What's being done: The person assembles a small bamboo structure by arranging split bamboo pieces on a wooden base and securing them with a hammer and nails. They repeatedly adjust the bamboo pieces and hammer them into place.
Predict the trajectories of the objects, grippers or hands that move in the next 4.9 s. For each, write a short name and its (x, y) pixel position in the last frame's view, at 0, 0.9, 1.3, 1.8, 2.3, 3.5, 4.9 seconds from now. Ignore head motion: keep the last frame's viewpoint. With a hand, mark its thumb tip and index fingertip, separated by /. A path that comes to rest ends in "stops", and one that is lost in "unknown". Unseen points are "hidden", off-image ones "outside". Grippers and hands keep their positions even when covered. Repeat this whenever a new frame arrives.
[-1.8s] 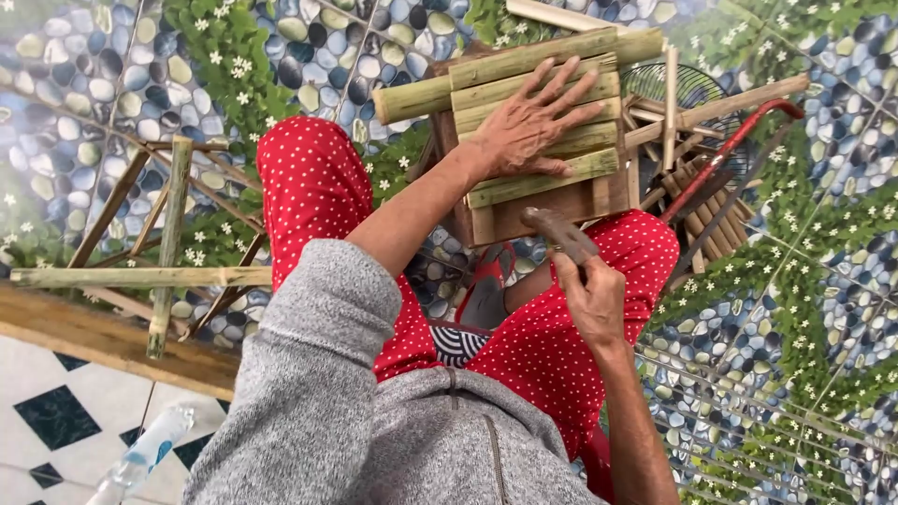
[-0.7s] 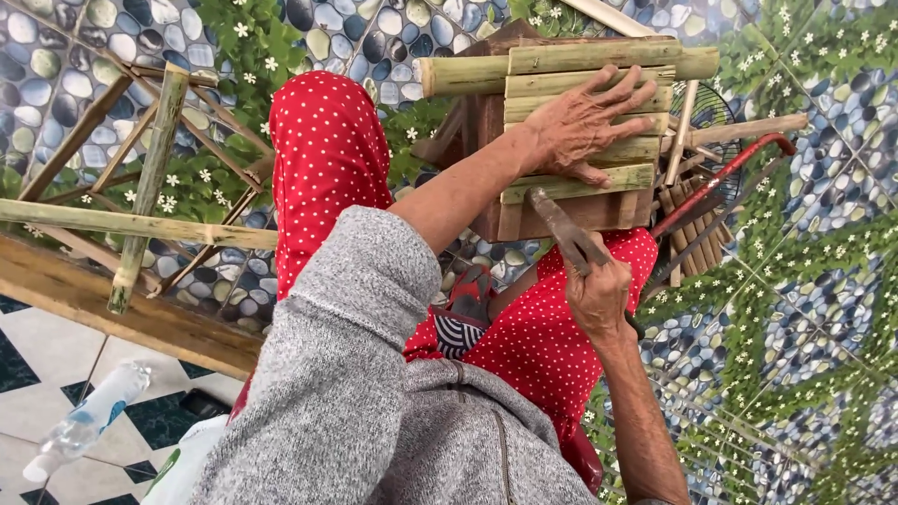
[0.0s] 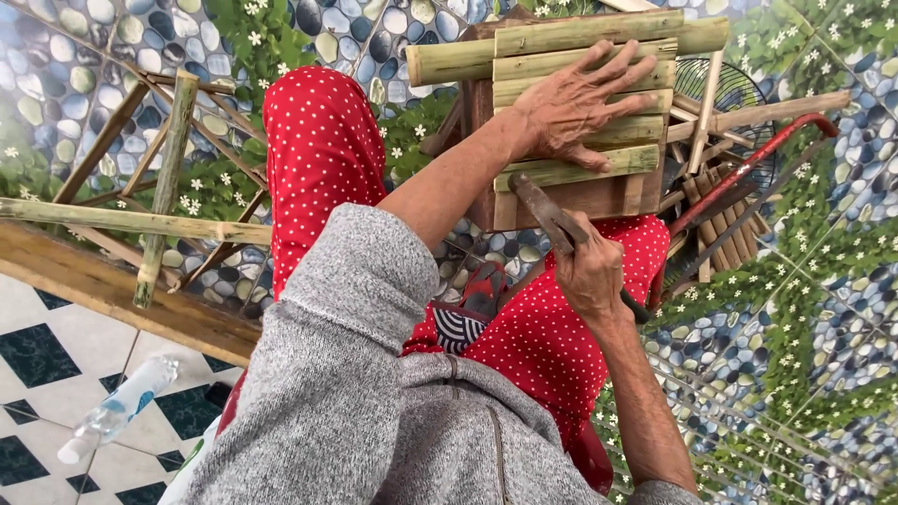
claw hammer with black grip: (575, 238) (598, 261) (599, 261) (623, 282) (602, 273) (566, 273) (611, 198)
slatted green bamboo structure: (581, 105) (584, 104) (579, 105) (581, 106) (584, 108) (567, 126) (566, 115)
left hand: (607, 171)/(661, 94) (609, 170)/(661, 95) (606, 169)/(656, 95) (610, 172)/(658, 92) (613, 169)/(664, 95) (468, 178)/(466, 161) (461, 115)/(448, 111)
right hand: (556, 229)/(558, 214) (593, 250)/(585, 233) (582, 237)/(581, 234) (616, 259)/(614, 262) (589, 251)/(586, 261) (565, 246)/(552, 241) (635, 168)/(620, 168)

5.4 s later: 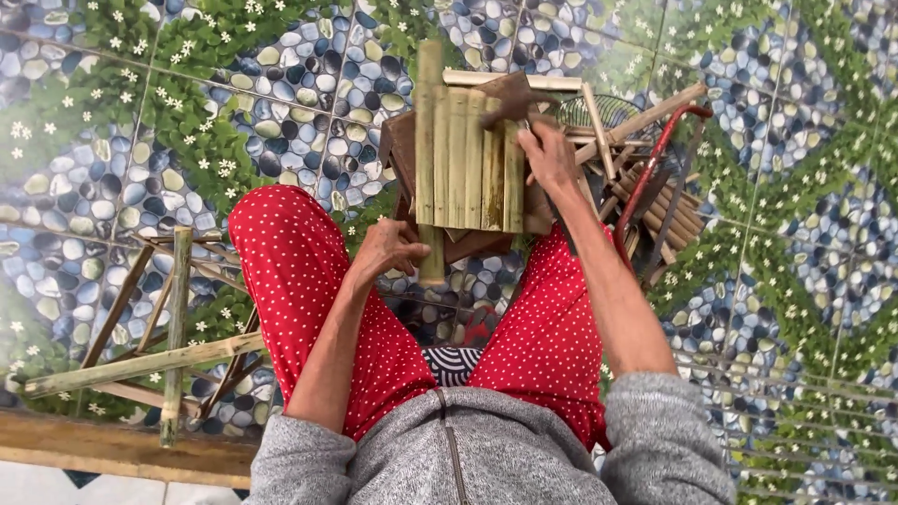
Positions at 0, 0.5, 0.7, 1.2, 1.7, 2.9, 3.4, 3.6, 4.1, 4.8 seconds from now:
claw hammer with black grip: (537, 140) (569, 175) (581, 179) (577, 175) (578, 207) (537, 300) (504, 270) (498, 262) (509, 246) (592, 194)
left hand: (428, 251)/(417, 245) (436, 240)/(427, 238) (438, 242)/(428, 235) (428, 238)/(424, 238) (420, 221)/(408, 210) (426, 193)/(424, 195) (421, 190)/(421, 191) (416, 189)/(416, 191) (410, 189)/(410, 193) (403, 200)/(404, 198)
right hand: (523, 136)/(524, 151) (562, 142)/(557, 151) (548, 157)/(567, 158) (543, 160)/(563, 155) (578, 177)/(576, 179) (544, 263)/(540, 268) (461, 256)/(505, 238) (461, 250)/(501, 229) (482, 210)/(491, 209) (588, 165)/(600, 163)

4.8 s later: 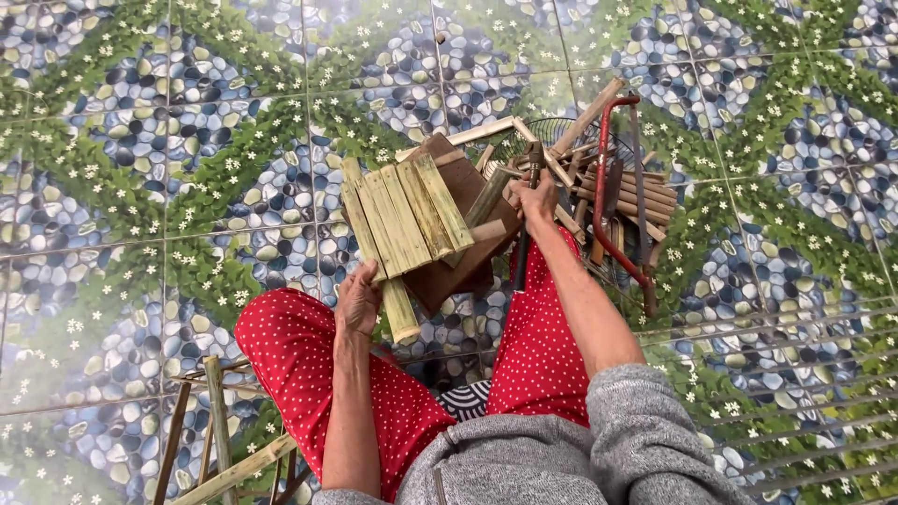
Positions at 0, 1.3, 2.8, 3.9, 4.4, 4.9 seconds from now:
claw hammer with black grip: (529, 203) (462, 142) (522, 242) (522, 290) (517, 295) (498, 274)
slatted green bamboo structure: (410, 219) (416, 213) (405, 200) stops
left hand: (371, 267)/(373, 265) (390, 255)/(391, 249) (368, 245)/(361, 236) (460, 186)/(445, 149) (454, 186)/(449, 154) (445, 178)/(449, 153)
right hand: (514, 182)/(524, 177) (443, 151)/(443, 142) (506, 247)/(504, 242) (510, 269)/(501, 268) (510, 294)/(499, 298) (494, 257)/(486, 273)

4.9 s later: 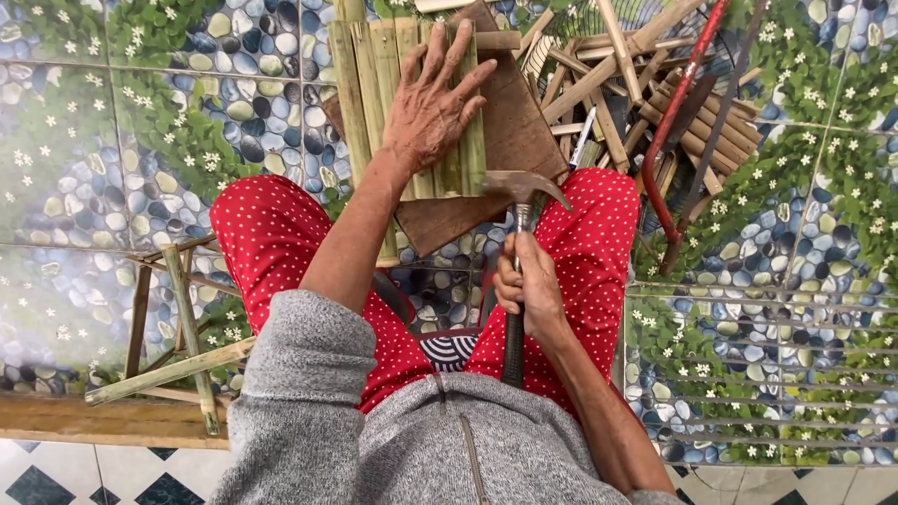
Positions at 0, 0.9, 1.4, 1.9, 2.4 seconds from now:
claw hammer with black grip: (519, 260) (524, 252) (498, 258) (520, 258) (497, 245)
left hand: (480, 93)/(495, 55) (476, 91)/(487, 52) (474, 93)/(484, 55) (471, 76)/(481, 36) (471, 76)/(476, 39)
right hand: (520, 236)/(505, 253) (535, 231)/(514, 252) (503, 239)/(488, 261) (524, 241)/(506, 259) (490, 237)/(481, 253)

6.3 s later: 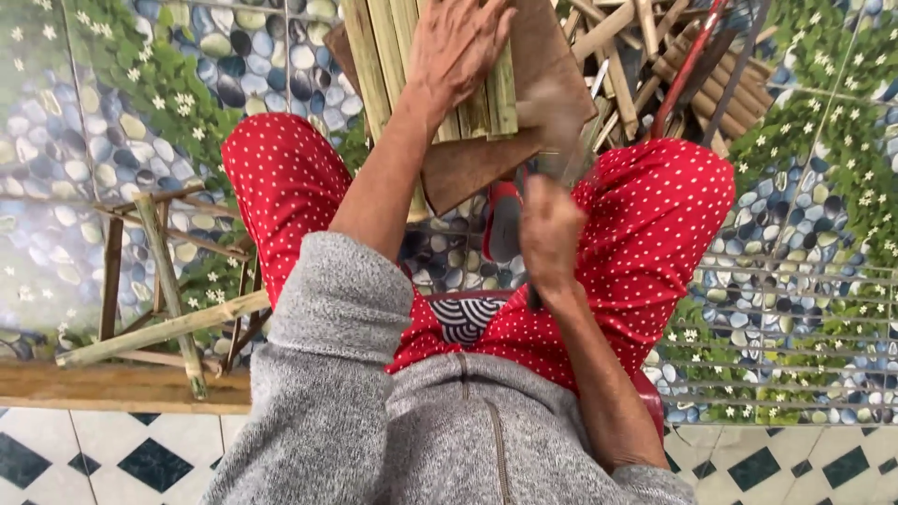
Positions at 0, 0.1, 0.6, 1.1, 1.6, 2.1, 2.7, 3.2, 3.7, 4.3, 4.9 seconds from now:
claw hammer with black grip: (543, 189) (531, 193) (649, 44) (638, 51) (631, 18) (603, 19) (551, 13) outside outside outside outside
slatted green bamboo structure: (438, 53) (433, 45) (436, 39) (446, 28) (443, 29) (427, 46) (427, 39) (420, 40) stops
left hand: (509, 13)/outside (510, 13)/outside (516, 19)/outside (532, 120)/outside outside (347, 2)/outside (484, 68)/outside (503, 120)/(521, 63) stops
right hand: (539, 184)/(523, 212) (519, 178)/(520, 212) outside/(618, 29) outside outside/(603, 5) outside/(579, 18) outside/(530, 4) outside outside outside outside

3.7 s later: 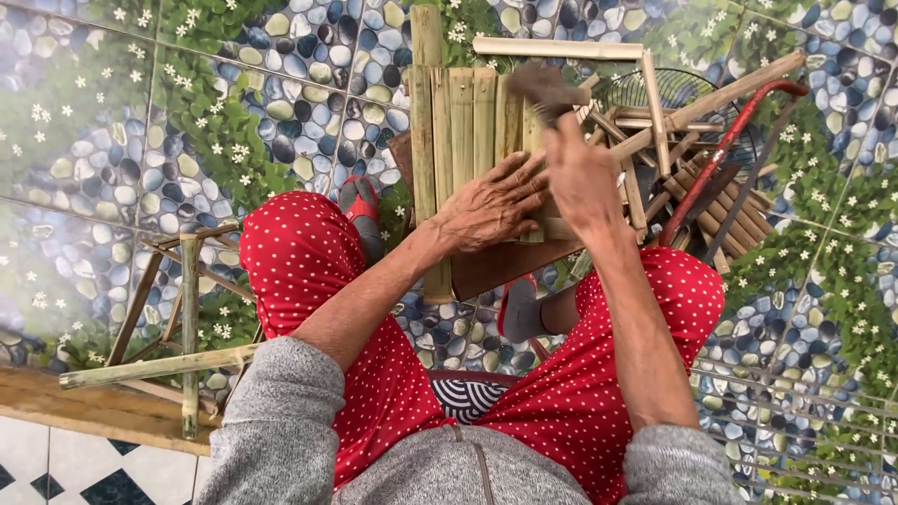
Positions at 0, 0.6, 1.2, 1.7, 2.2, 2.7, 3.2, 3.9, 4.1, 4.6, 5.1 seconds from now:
claw hammer with black grip: (567, 140) (575, 124) (549, 119) (519, 124) (616, 104) (620, 110) (610, 111) (597, 109) (560, 119) (486, 131) (479, 124)
left hand: (541, 228)/(560, 188) (538, 227)/(565, 185) (543, 228)/(563, 186) (536, 225)/(545, 192) (540, 214)/(559, 166) (533, 187)/(541, 119) (534, 186)/(544, 119) (442, 108)/(390, 59) (442, 134)/(388, 82) (449, 148)/(412, 100) (445, 139)/(409, 103)
right hand: (549, 131)/(546, 138) (563, 115)/(560, 107) (529, 118)/(534, 104) (497, 115)/(507, 120) (615, 82)/(596, 101) (617, 87)/(601, 100) (605, 90)/(598, 101) (599, 83)/(577, 100) (556, 94)/(537, 113) (470, 123)/(475, 135) (469, 122)/(471, 120)

